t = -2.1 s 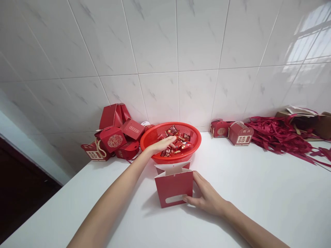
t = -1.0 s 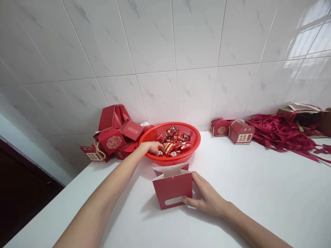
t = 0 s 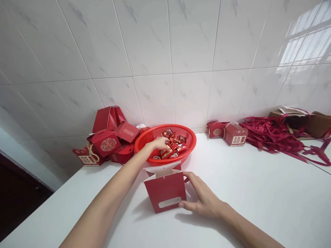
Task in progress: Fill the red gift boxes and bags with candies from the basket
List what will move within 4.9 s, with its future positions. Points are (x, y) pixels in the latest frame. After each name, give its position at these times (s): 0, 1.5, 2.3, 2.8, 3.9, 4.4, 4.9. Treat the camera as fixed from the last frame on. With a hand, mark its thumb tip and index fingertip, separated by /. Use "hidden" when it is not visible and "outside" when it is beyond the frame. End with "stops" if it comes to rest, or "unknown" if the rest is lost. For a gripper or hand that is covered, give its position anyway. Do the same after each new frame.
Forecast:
red plastic basket: (165, 145) (165, 145) (165, 145) (165, 145) (172, 144) (176, 145) (176, 145)
handful of red wrapped candies: hidden hidden hidden hidden hidden (183, 158) (187, 139)
left hand: (169, 152)/(171, 145) (166, 150)/(168, 147) (170, 139)/(168, 140) (177, 132)/(174, 133) (171, 145)/(172, 140) (176, 148)/(179, 146) (173, 141)/(177, 138)
right hand: (180, 206)/(178, 175) (190, 176)/(185, 167) (192, 172)/(189, 166) (190, 151)/(189, 144) (185, 157)/(184, 153) (184, 160)/(184, 154) (187, 139)/(192, 140)

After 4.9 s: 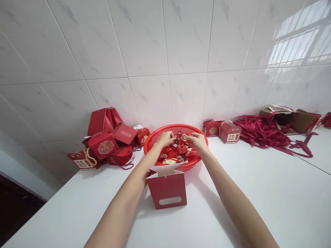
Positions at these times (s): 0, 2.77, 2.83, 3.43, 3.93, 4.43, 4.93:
handful of red wrapped candies: (185, 138) (194, 135) (194, 135) (194, 136) stops
right hand: (185, 138)/(189, 139) (193, 133)/(193, 132) (193, 133)/(192, 132) (193, 133)/(193, 133) (193, 134)/(194, 133) (193, 134)/(194, 134) (190, 131)/(191, 132)

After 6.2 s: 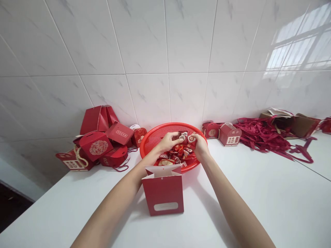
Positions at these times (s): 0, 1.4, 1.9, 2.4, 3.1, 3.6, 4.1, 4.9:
left hand: (187, 141)/(186, 140) (180, 149)/(181, 151) unknown
right hand: (190, 136)/(193, 137) (188, 135)/(191, 134) (188, 135)/(191, 134) (188, 135)/(191, 134) (188, 135)/(191, 135) (189, 136)/(190, 135) (187, 136)/(190, 136) (184, 131)/(184, 131)

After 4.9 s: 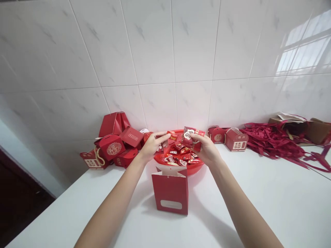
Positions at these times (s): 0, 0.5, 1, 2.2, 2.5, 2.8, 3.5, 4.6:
red paper gift bag with window: (171, 191) (171, 191) (171, 191) (175, 189) stops
handful of red wrapped candies: (191, 136) (182, 145) (183, 148) (177, 159) (187, 152) (181, 157) (180, 160) (176, 156)
left hand: (174, 135)/(172, 140) (167, 142)/(169, 139) (159, 153)/(159, 160) (174, 172)/(177, 163) (174, 172)/(175, 165) (173, 171)/(175, 163) (170, 172)/(176, 162) (171, 165)/(173, 169)
right hand: (189, 135)/(189, 135) (181, 142)/(177, 140) (181, 146)/(180, 147) (173, 156)/(180, 160) (181, 147)/(186, 148) (176, 156)/(180, 158) (173, 159)/(173, 162) (179, 161)/(178, 158)

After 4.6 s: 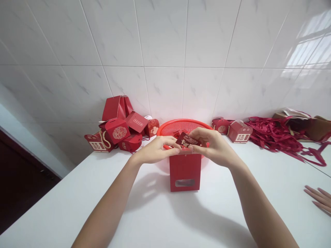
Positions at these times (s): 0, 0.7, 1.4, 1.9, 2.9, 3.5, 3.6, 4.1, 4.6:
red paper gift bag with window: (185, 170) (185, 173) (185, 171) (185, 172) (185, 173) (184, 166) (184, 166) (185, 170) (226, 163)
handful of red wrapped candies: (187, 141) (189, 137) (187, 143) (189, 145) (185, 185) (183, 181) (184, 181) (185, 182) (225, 174)
left hand: (181, 149)/(182, 154) (185, 152)/(187, 147) (180, 155)/(183, 158) (179, 157)/(182, 152) (178, 160)/(186, 151) (178, 147)/(184, 136) (178, 146)/(184, 144) (175, 157)/(180, 157) (178, 157)/(177, 160)
right hand: (190, 145)/(189, 143) (193, 134)/(193, 129) (189, 143)/(187, 133) (191, 145)/(186, 141) (191, 154)/(186, 162) (194, 145)/(188, 139) (194, 145)/(188, 139) (195, 150)/(192, 155) (234, 149)/(234, 151)

